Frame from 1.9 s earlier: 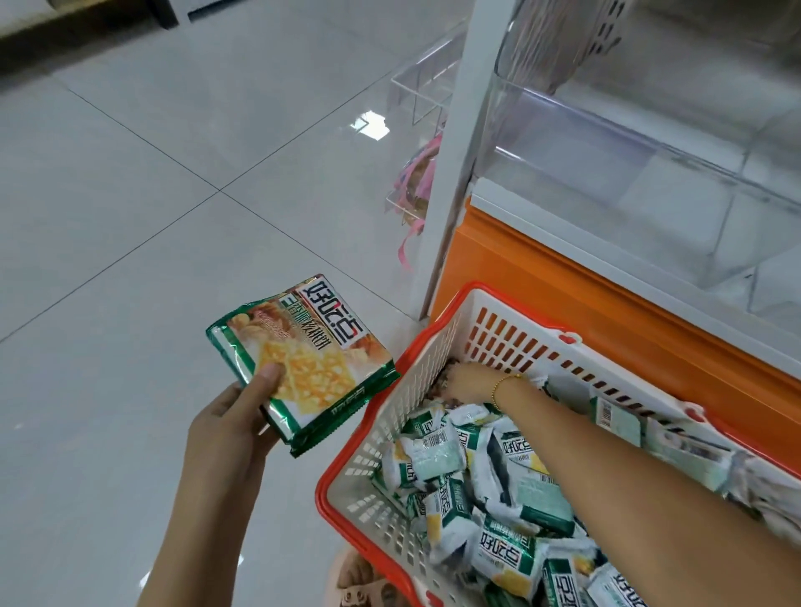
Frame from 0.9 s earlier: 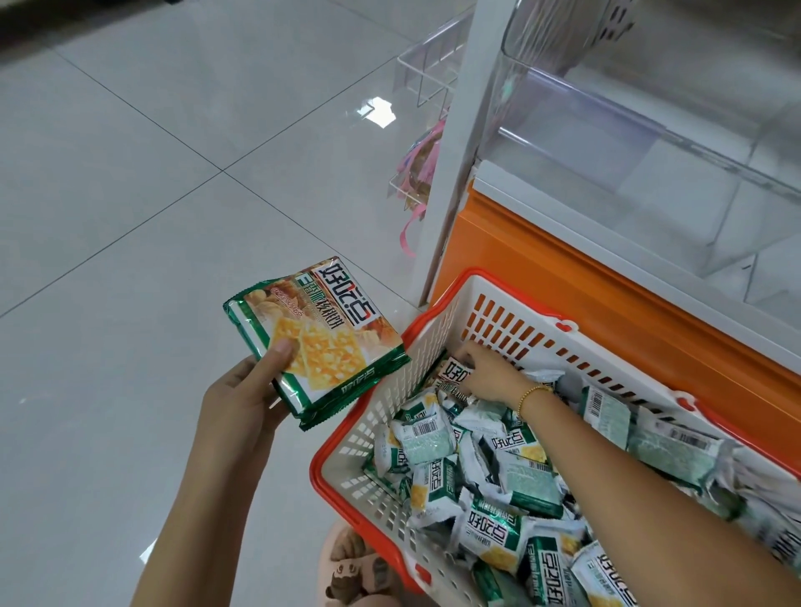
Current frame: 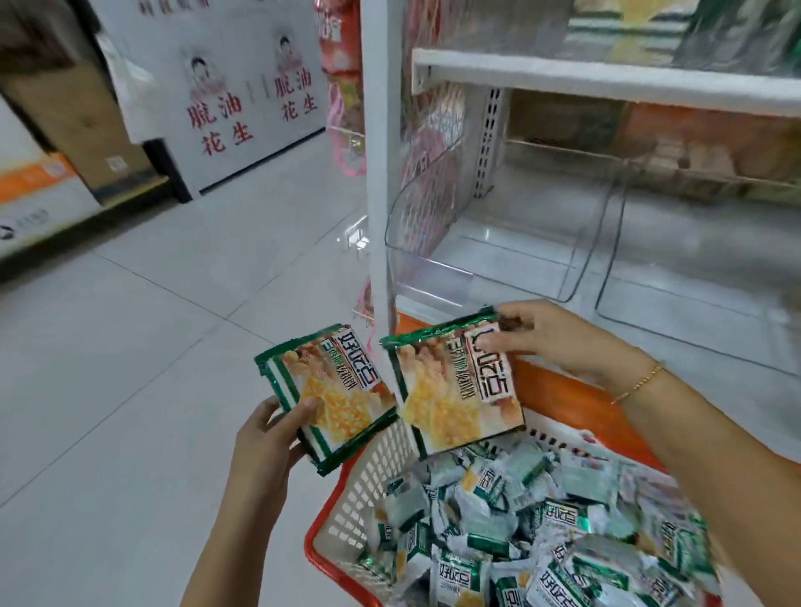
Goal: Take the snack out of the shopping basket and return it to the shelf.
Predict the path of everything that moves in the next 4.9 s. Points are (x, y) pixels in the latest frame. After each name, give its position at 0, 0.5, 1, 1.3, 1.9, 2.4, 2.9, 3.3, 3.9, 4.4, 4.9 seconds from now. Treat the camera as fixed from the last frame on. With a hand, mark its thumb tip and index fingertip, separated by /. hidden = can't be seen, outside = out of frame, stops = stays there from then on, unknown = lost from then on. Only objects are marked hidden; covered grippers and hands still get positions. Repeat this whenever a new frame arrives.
large green cracker pack: (332, 395) (405, 398) (587, 403) (648, 100) outside outside hidden hidden hidden hidden hidden
large green cracker pack: (453, 383) (464, 331) (561, 281) (600, 146) outside outside outside outside stops
right hand: (475, 345)/(471, 341) (525, 318)/(490, 307) (748, 274)/(585, 240) (695, 178)/(626, 142) outside outside outside (505, 161)/(555, 146) (393, 495)/(384, 491) (417, 514)/(391, 496) (443, 494)/(404, 461)

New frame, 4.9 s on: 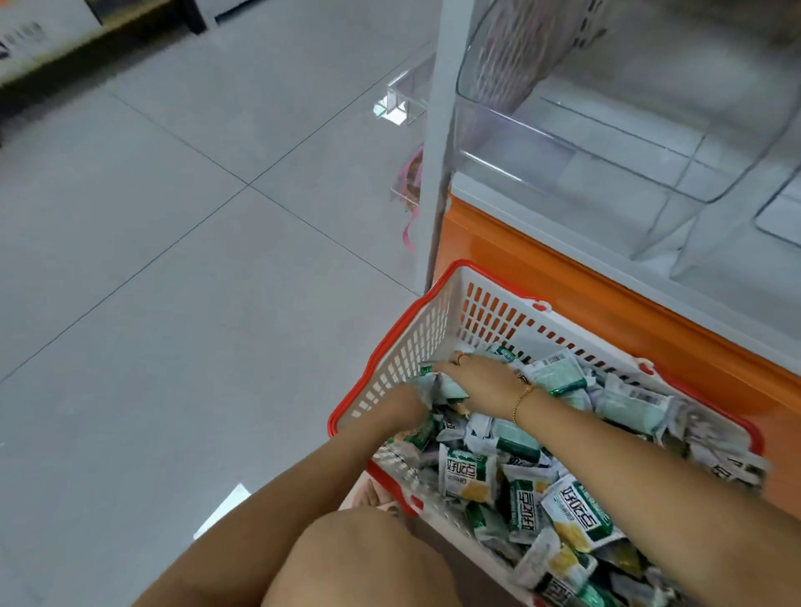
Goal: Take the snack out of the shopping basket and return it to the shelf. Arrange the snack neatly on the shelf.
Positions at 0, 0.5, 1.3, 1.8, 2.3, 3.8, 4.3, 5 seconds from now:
small green-white cracker packet: (444, 386) (531, 353) (673, 365) outside outside outside (794, 133) outside
small green-white cracker packet: hidden (434, 376) (509, 367) (653, 430) (714, 486) outside outside outside
left hand: (424, 401)/(425, 410) (438, 400)/(418, 383) (521, 382)/(500, 374) (663, 496)/(628, 439) (760, 519)/(739, 487) (789, 166)/(773, 131) outside (591, 500)/(567, 484)
right hand: (467, 398)/(431, 361) (543, 344)/(526, 334) (662, 386)/(648, 347) outside outside (793, 164)/outside (783, 153)/outside (734, 486)/(741, 440)

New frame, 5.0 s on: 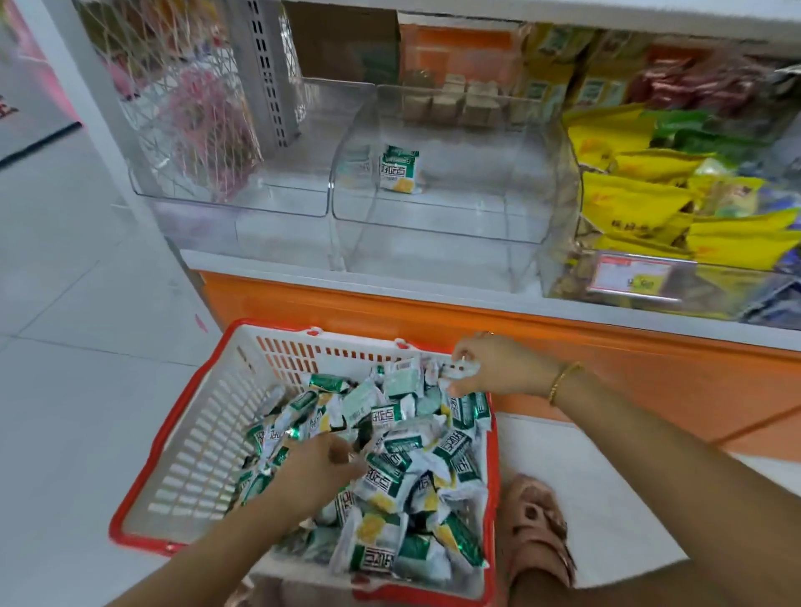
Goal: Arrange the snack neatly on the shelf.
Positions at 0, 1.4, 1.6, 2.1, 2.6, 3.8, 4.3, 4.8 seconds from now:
small green-white cracker packet: (458, 370) (481, 325) (445, 331) (415, 176) (398, 182) stops
small green-white cracker packet: hidden (421, 351) (420, 362) (422, 218) (389, 157) (398, 168) stops
small green-white cracker packet: hidden hidden hidden hidden hidden hidden (451, 451) (474, 393)
small green-white cracker packet: hidden hidden hidden hidden hidden hidden (418, 387) (392, 369)
left hand: (369, 459)/(354, 459) (417, 366)/(416, 369) (421, 352)/(427, 349) (374, 184)/(396, 202) (321, 191)/(336, 184) (419, 435)/(418, 394) (422, 398)/(390, 361) (388, 388)/(383, 368)
right hand: (448, 392)/(452, 361) (490, 328)/(467, 332) (459, 325)/(442, 329) (409, 164)/(406, 187) (391, 194)/(405, 157) (452, 417)/(462, 416) (441, 464)/(457, 419) (459, 406)/(469, 383)

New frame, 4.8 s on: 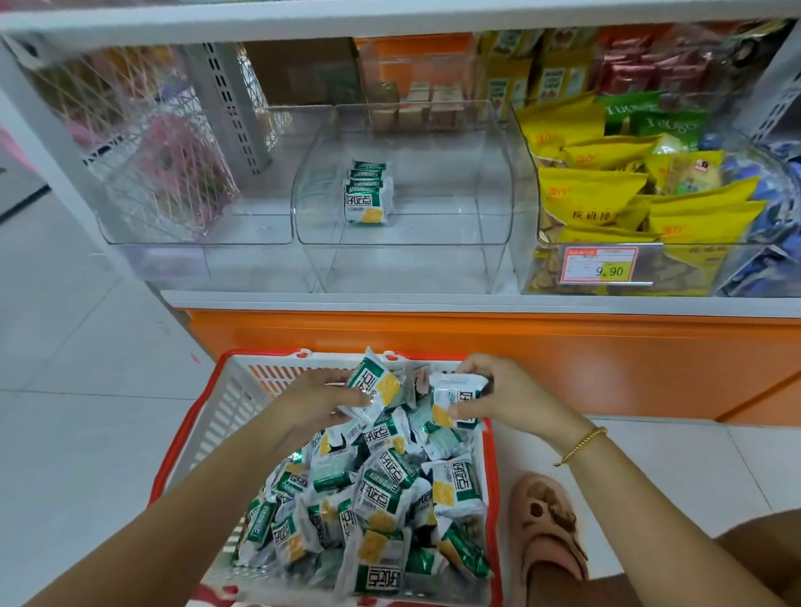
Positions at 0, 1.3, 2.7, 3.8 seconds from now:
small green-white cracker packet: (457, 398) (355, 174) (358, 216) (358, 216)
small green-white cracker packet: (373, 384) (321, 165) (358, 201) (358, 201)
small green-white cracker packet: hidden hidden (387, 461) (373, 475)
small green-white cracker packet: (379, 501) (379, 501) (379, 501) (338, 506)
left hand: (372, 403)/(366, 383) (299, 200)/(300, 192) (385, 415)/(380, 410) (336, 518)/(304, 507)
right hand: (444, 414)/(453, 389) (364, 184)/(362, 170) (422, 379)/(423, 373) (369, 485)/(391, 463)

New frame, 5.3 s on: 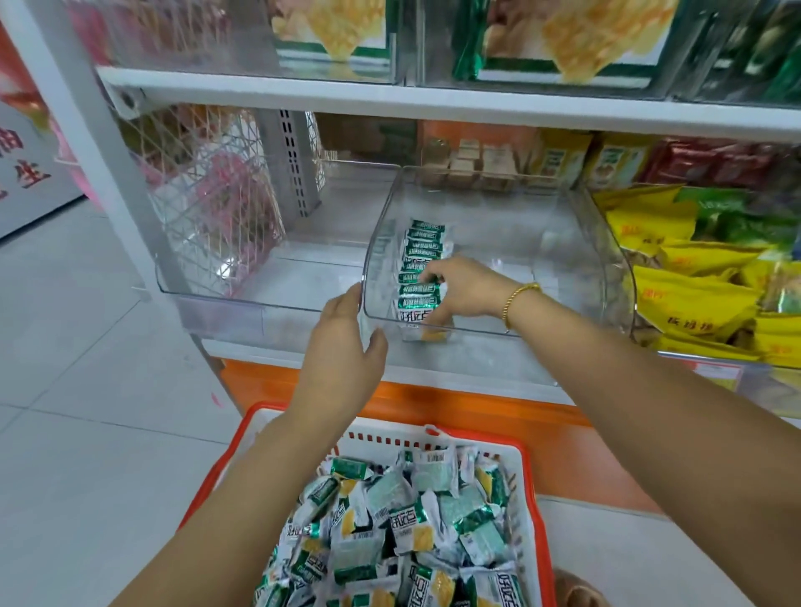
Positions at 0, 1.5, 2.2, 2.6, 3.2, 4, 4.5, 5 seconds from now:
small green-white cracker packet: hidden (481, 566) (490, 581) (445, 544) (432, 404) (423, 318) (433, 346) (427, 345)
small green-white cracker packet: (414, 526) (409, 524) (406, 515) (409, 563) (391, 396) (416, 297) (409, 319) (409, 319)
left hand: (375, 323)/(364, 275) (397, 548)/(388, 495) (411, 514)/(385, 495) (408, 518)/(417, 515) (433, 407)/(402, 364) (362, 326)/(364, 291) (372, 336)/(370, 295) (368, 333)/(368, 294)
right hand: (422, 322)/(418, 281) outside/(507, 588) (495, 597)/(488, 554) (437, 544)/(432, 501) (420, 435)/(408, 386) (428, 329)/(417, 296) (415, 328)/(425, 310) (434, 343)/(444, 346)

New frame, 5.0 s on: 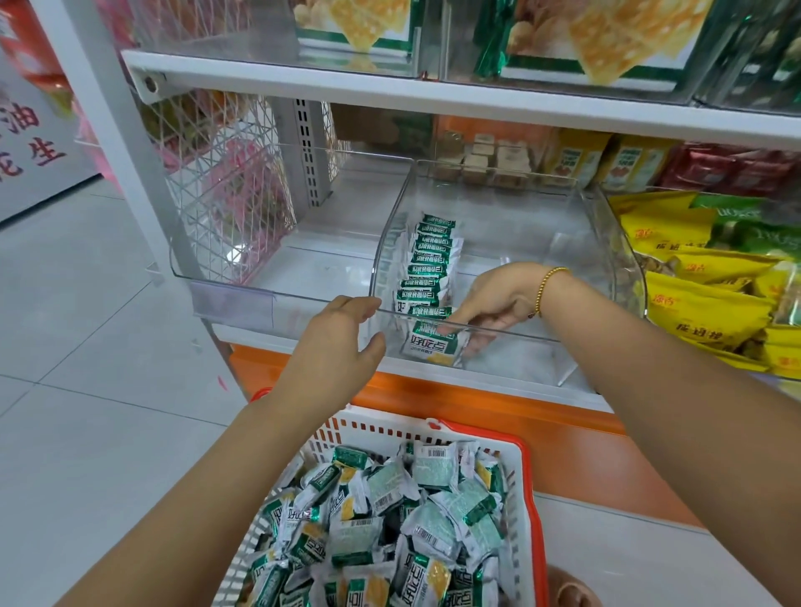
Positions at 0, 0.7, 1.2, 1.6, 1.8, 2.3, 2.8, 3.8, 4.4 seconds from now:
small green-white cracker packet: (434, 340) (416, 339) stops
small green-white cracker packet: outside outside outside outside (551, 584) (504, 536) (540, 490) (482, 223) (487, 260)
small green-white cracker packet: (423, 579) (423, 579) (423, 579) (425, 582) (424, 582) (466, 563) (498, 535) (494, 205) (491, 239)
left hand: (378, 326)/(379, 287) (406, 411)/(409, 415) (412, 605)/(397, 563) (438, 592)/(406, 593) (450, 596)/(403, 548) (479, 525)/(479, 527) (551, 542)/(516, 497) (393, 303)/(375, 257) (395, 310)/(373, 254)
right hand: (442, 338)/(451, 341) (467, 351)/(516, 365) outside (532, 606)/outside (549, 602)/(540, 576) (507, 560)/(507, 536) (528, 553)/(537, 445) (467, 225)/(485, 232) (486, 284)/(501, 271)

